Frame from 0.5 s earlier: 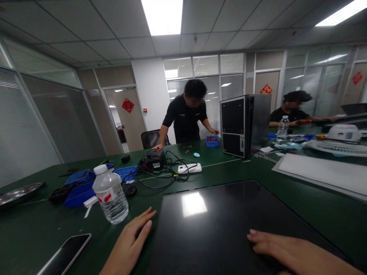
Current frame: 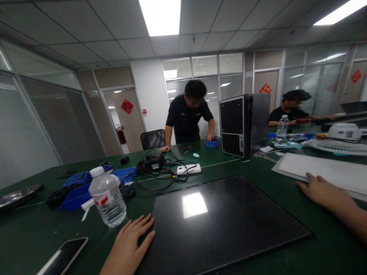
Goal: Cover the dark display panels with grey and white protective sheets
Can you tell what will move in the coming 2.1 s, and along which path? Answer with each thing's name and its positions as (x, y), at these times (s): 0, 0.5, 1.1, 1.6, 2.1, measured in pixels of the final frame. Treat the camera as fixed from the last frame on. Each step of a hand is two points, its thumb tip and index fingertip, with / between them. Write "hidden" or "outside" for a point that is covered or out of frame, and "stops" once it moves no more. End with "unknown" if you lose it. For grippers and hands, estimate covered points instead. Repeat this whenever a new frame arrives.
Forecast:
translucent grey protective sheet: (324, 176) (326, 177) (310, 179) (270, 193) (243, 208)
left hand: (153, 231)/(154, 219) (150, 233)/(153, 219) (148, 233)/(151, 220) stops
right hand: (298, 179)/(309, 176) (303, 180)/(316, 180) (295, 186)/(298, 187) (265, 203)/(261, 202) (264, 202)/(259, 198)

